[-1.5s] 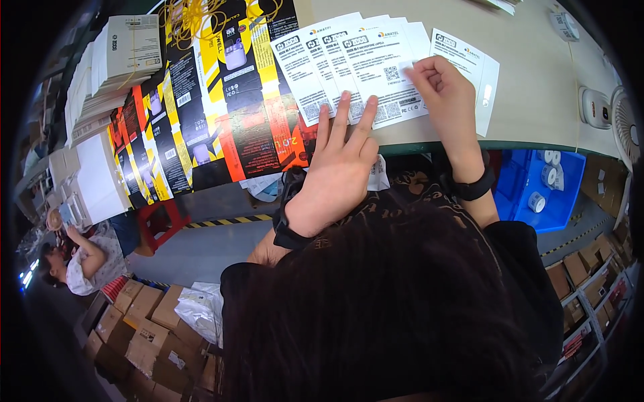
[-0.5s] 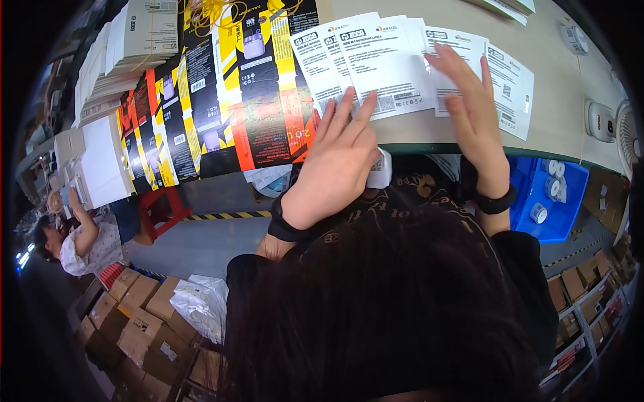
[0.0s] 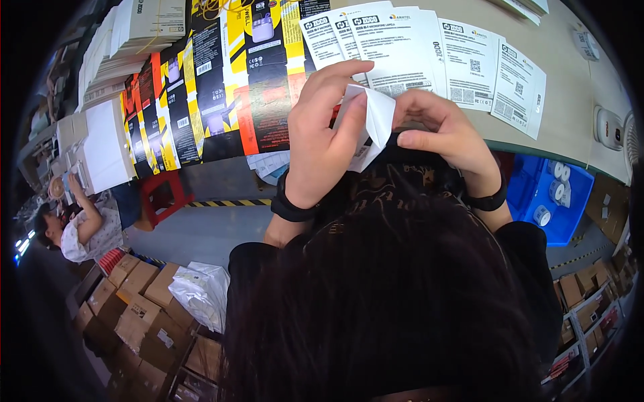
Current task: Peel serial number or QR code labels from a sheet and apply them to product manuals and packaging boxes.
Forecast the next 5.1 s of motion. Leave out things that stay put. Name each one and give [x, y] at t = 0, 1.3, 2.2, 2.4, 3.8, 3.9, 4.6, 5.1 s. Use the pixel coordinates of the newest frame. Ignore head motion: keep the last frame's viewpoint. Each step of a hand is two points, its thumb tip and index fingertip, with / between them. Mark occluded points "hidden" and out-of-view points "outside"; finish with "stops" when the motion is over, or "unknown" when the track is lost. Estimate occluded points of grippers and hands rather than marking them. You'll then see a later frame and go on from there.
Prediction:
strip of QR code labels: [370, 126] [388, 123] [380, 114] [383, 118] [400, 126] [403, 135] [409, 173] [409, 174]
QR code label: hidden [391, 105] [410, 95] [466, 11] [453, 13] outside outside outside
QR code label: hidden [387, 135] hidden hidden [422, 78] [431, 65] [407, 62] [404, 63]
left hand: [361, 100]/[361, 97] [406, 118]/[400, 78] [401, 118]/[391, 109] [398, 118]/[390, 109] [399, 118]/[386, 102] [406, 132]/[392, 120] [412, 159]/[400, 156] [413, 160]/[399, 156]
right hand: [399, 144]/[381, 120] [399, 137]/[393, 125] [429, 94]/[434, 86] [466, 62]/[480, 37] [445, 72]/[465, 27] [451, 59]/[470, 17] [427, 60]/[441, 10] [422, 60]/[434, 9]

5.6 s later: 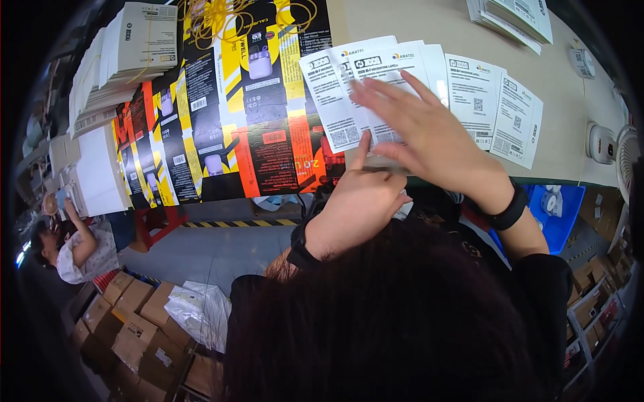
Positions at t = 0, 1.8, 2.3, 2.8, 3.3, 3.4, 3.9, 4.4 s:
white flat packaging box: [394, 90] [433, 84] stops
white flat packaging box: [347, 80] [347, 80] [347, 80] [347, 80] [347, 80] [347, 80] [408, 95] [400, 102]
strip of QR code labels: [404, 209] hidden [402, 210] [402, 210] [402, 210] [403, 208] [397, 203] [358, 170]
right hand: [384, 136]/[368, 78] [409, 96]/[409, 96] [401, 94]/[424, 91] [406, 95]/[428, 82] [378, 83]/[410, 75] [378, 72]/[408, 66] [392, 129]/[377, 91] [381, 163]/[384, 154]

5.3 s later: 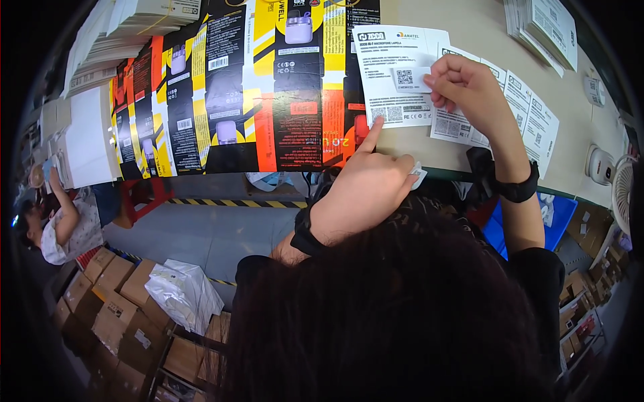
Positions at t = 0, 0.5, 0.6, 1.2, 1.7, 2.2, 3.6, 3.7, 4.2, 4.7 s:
white flat packaging box: [399, 76] [399, 76] [399, 76] [399, 76] [420, 84] [460, 86] [482, 86] stops
strip of QR code labels: [418, 176] [418, 177] [418, 177] [419, 178] [414, 181] [424, 171] [414, 161] [419, 159] [419, 147] [418, 153]
QR code label: hidden hidden hidden hidden hidden hidden hidden hidden [465, 102] [439, 53]
left hand: [413, 179]/[403, 174] [411, 182]/[401, 176] [411, 182]/[400, 177] [412, 182]/[401, 177] [406, 185]/[393, 180] [411, 176]/[406, 164] [434, 150]/[418, 147] [440, 144]/[423, 142] [431, 154]/[412, 145] [429, 123]/[416, 111]

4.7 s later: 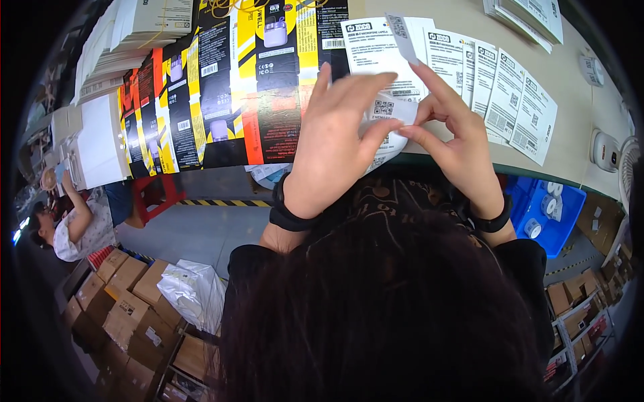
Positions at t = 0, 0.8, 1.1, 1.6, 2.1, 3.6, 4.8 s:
white flat packaging box: [384, 55] [384, 55] [384, 55] [384, 55] [384, 55] [429, 61] [438, 58]
strip of QR code labels: [388, 136] [414, 158] [413, 170] hidden hidden hidden hidden
QR code label: [401, 36] [436, 3] [427, 10] [422, 9] [417, 14] hidden [400, 71]
QR code label: [391, 109] [406, 66] [401, 69] [400, 67] [397, 68] hidden hidden
left hand: [396, 104]/[382, 94] [416, 164]/[400, 158] [403, 180]/[392, 169] [400, 178]/[392, 171] [398, 179]/[390, 173] [384, 172]/[376, 167] [385, 177]/[376, 170]
right hand: [405, 136]/[409, 63] [427, 71]/[446, 23] [419, 69]/[433, 24] [416, 67]/[428, 23] [411, 71]/[424, 27] [415, 107]/[412, 58] [418, 62]/[418, 64]

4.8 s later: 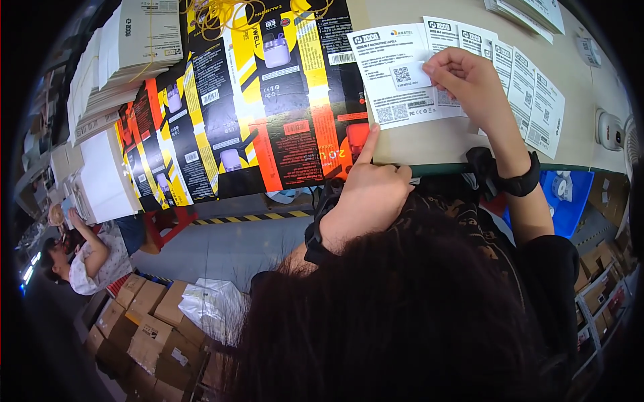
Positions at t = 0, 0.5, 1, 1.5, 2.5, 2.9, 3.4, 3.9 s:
white flat packaging box: [546, 114] [546, 114] [546, 114] [546, 114] [546, 114] [516, 101] hidden hidden
strip of QR code labels: hidden hidden hidden hidden [389, 163] [393, 126] [486, 151] [501, 153]
right hand: [427, 69]/[426, 70] [427, 69]/[429, 71] [424, 69]/[430, 73] [420, 67]/[447, 59] [551, 113]/[565, 81] [520, 115]/[546, 92] [516, 107]/[556, 79] unknown

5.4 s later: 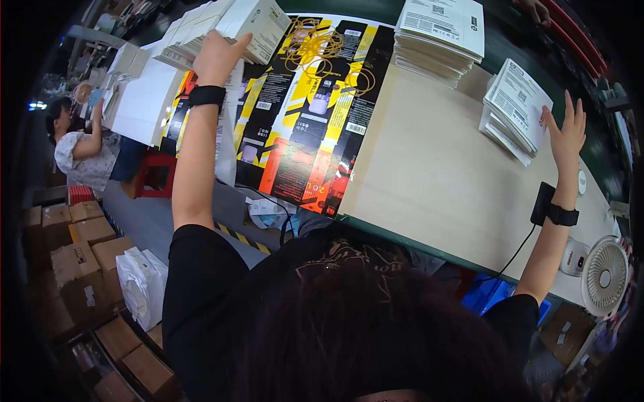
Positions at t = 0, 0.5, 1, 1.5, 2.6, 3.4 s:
bundle of white flat packaging boxes: [259, 27] [272, 24] [289, 46] [319, 177] [333, 179] [277, 169]
yellow rubber band: hidden hidden [303, 46] [319, 216] [357, 224] hidden
left hand: [250, 35]/[217, 35] [271, 29]/[240, 17] [278, 44]/[266, 22] [315, 178]/[332, 132] [311, 190]/[322, 133] [244, 170]/[264, 157]
right hand: [546, 106]/[566, 90] [555, 115]/[576, 99] [474, 136]/[466, 116] [378, 205]/[355, 194] [395, 227]/[408, 215] [371, 184]/[384, 178]

